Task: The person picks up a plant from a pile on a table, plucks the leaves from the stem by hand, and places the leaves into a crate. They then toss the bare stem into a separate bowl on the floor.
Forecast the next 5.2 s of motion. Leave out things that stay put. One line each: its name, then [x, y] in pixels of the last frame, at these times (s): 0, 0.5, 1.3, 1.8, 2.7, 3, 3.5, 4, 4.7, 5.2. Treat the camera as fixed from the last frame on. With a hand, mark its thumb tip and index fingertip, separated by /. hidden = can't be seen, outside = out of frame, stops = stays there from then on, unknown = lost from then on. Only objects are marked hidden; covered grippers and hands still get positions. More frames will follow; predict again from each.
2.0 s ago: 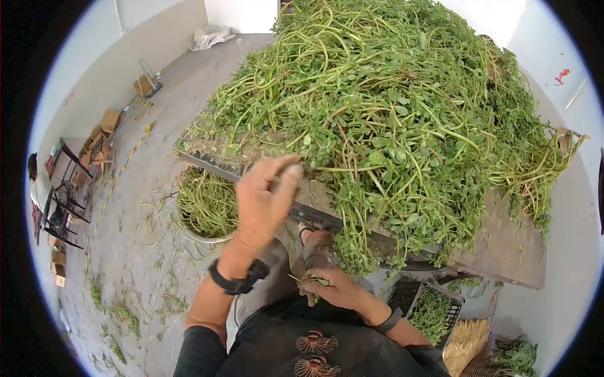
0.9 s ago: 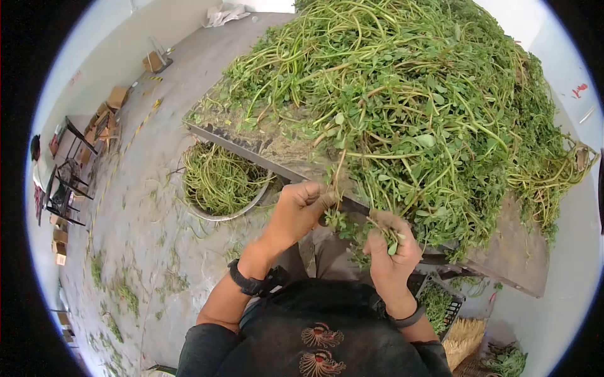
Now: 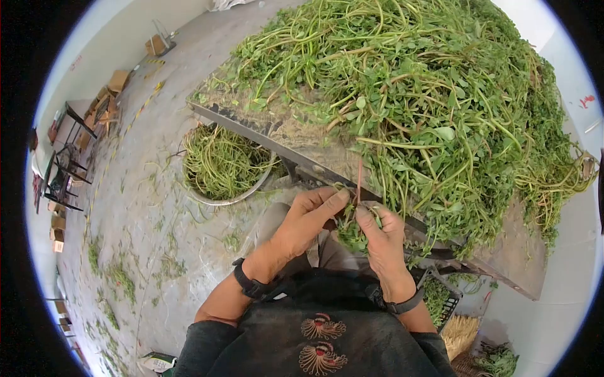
reddish-stemmed purslane sprig: [357, 205] [344, 205] [341, 211] [328, 203] hidden hidden hidden hidden hidden hidden
handful of plucked purslane leaves: [375, 219] [369, 222] [361, 234] [340, 251] [344, 272] [374, 268] [413, 263] [431, 247] [424, 243] [424, 248]
left hand: [347, 202]/[352, 202] [341, 194]/[350, 196] [322, 189]/[336, 193] [332, 205]/[339, 207] [352, 167]/[356, 169] [403, 196]/[400, 188] [383, 209]/[380, 204] [459, 194]/[458, 154] [387, 196]/[389, 200] [391, 202]/[396, 197]
right hand: [360, 209]/[354, 207] [351, 215]/[348, 209] [352, 219]/[346, 215] [335, 235]/[330, 234] [335, 279]/[331, 269] [363, 268]/[360, 261] [421, 238]/[414, 236] [444, 218]/[437, 217] [436, 215]/[431, 214] [439, 221]/[433, 222]

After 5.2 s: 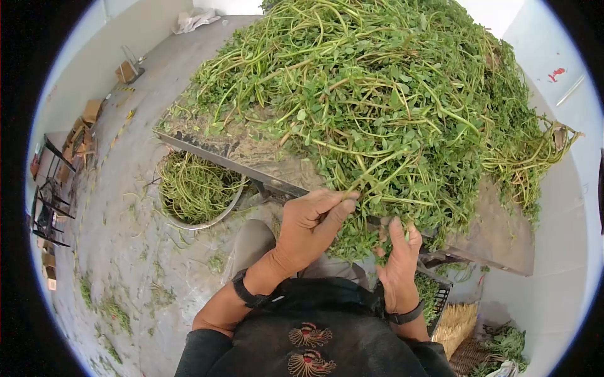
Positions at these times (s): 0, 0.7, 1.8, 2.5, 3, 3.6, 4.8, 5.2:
branching green purslane sprig: hidden [386, 202] [354, 177] [340, 200] [340, 224] [312, 213] [291, 232] [291, 229]
handful of plucked purslane leaves: [386, 245] [400, 256] [393, 241] [389, 246] [369, 240] [400, 235] [359, 238] [333, 248]
left hand: [341, 204]/[347, 199] [358, 192]/[357, 178] [341, 191]/[340, 198] [324, 220]/[327, 224] [340, 245]/[330, 260] [299, 226]/[304, 246] [301, 224]/[302, 237] [307, 230]/[312, 225]
right hand: [397, 217]/[392, 218] [410, 232]/[404, 235] [394, 214]/[391, 210] [401, 219]/[390, 215] [349, 240]/[349, 229] [387, 227]/[389, 223] [339, 229]/[333, 225] [313, 247]/[314, 231]

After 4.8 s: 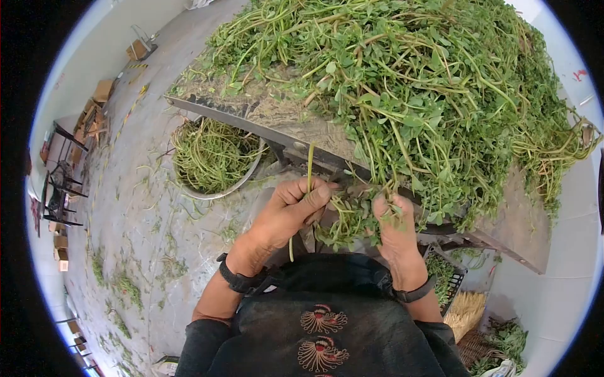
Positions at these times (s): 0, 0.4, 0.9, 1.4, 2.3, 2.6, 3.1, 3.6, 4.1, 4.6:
branching green purslane sprig: [316, 200] [315, 197] [266, 175] [284, 190] [272, 194] [262, 200] [256, 206] hidden hidden hidden
handful of plucked purslane leaves: [391, 211] [361, 221] [393, 251] hidden hidden hidden hidden hidden hidden hidden
handful of plucked purslane leaves: hidden hidden hidden hidden hidden hidden [311, 239] [355, 278] [394, 260] [399, 269]
left hand: [328, 191]/[328, 207] [333, 199]/[338, 194] [273, 154]/[281, 173] [291, 166]/[299, 186] [271, 177]/[281, 198] [269, 178]/[278, 204] [253, 180]/[260, 205] [170, 162]/[174, 167] [273, 132]/[266, 111] [372, 59]/[369, 18]
right hand: [370, 200]/[362, 194] [338, 218]/[341, 201] [391, 249]/[393, 240] [398, 272]/[400, 264] [339, 224]/[343, 221] [337, 214]/[331, 214] [302, 239]/[311, 236] [350, 258]/[357, 274] [392, 245]/[380, 248] [395, 254]/[385, 250]

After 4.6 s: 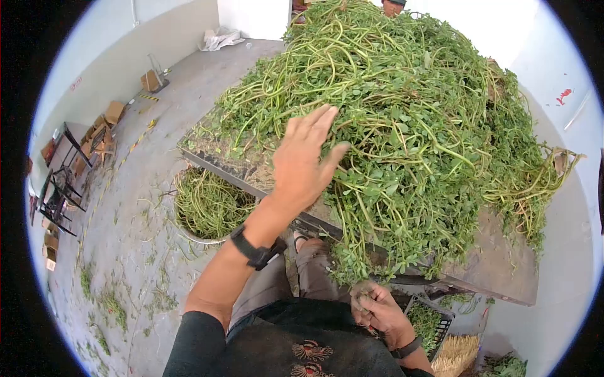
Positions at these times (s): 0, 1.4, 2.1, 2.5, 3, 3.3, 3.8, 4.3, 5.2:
thin green purslane sprig: hidden hidden [280, 172] [275, 180] [311, 230] [298, 235] [293, 234] [207, 204] hidden
handful of plucked purslane leaves: [366, 309] [355, 297] [347, 295] [327, 282] [311, 255] [298, 273] [302, 269] [330, 267] [315, 284]
left hand: [338, 144]/[335, 113] [182, 153]/[193, 145] [268, 176]/[263, 171] [257, 183]/[259, 184] [289, 242]/[296, 234] [299, 242]/[303, 245] [297, 240]/[303, 247] [201, 198]/[208, 211] [227, 179]/[218, 164]
right hand: [361, 296]/[354, 294] [351, 286]/[347, 285] [343, 284]/[338, 283] [323, 270]/[315, 265] [310, 241]/[304, 240] [300, 264]/[294, 270] [304, 252]/[295, 252] [333, 251]/[328, 256] [311, 274]/[305, 278]

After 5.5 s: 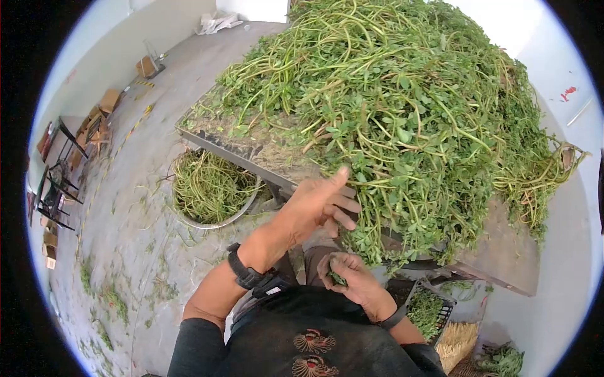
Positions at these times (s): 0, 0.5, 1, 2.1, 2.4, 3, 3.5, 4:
long leafy purslane plant: hidden [336, 185] [336, 176] [301, 200] [308, 209] [318, 227] [306, 219] [325, 237]
handful of plucked purslane leaves: [336, 276] [348, 272] [401, 247] [373, 238] hidden hidden hidden hidden
left hand: [343, 170]/[351, 194] [319, 164]/[326, 173] [335, 157]/[339, 158] [299, 201]/[303, 196] [306, 216]/[314, 208] [317, 240]/[321, 236] [301, 216]/[310, 219] [318, 240]/[321, 260]
right hand: [332, 259]/[324, 271] [344, 257]/[336, 263] [383, 234]/[385, 212] [360, 222]/[354, 212] [358, 220]/[345, 215] [337, 225]/[338, 220] [341, 235]/[340, 227] [337, 234]/[332, 223]

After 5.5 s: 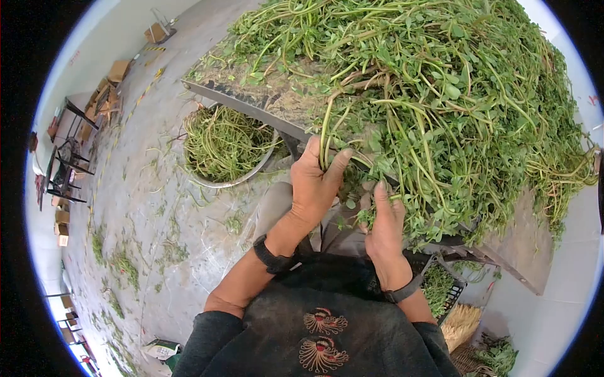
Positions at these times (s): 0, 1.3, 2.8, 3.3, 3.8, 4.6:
long leafy purslane plant: [338, 156] [327, 193] [291, 192] [299, 220] [298, 208] [298, 206]
left hand: [348, 154]/[338, 154] [336, 210]/[335, 208] [267, 190]/[263, 225] [283, 207]/[272, 246] [274, 169]/[270, 197] [266, 169]/[286, 188]
right hand: [383, 181]/[373, 186] [350, 207]/[349, 195] [379, 232]/[374, 227] [325, 233]/[323, 214] [335, 207]/[331, 200] [321, 221]/[319, 213]

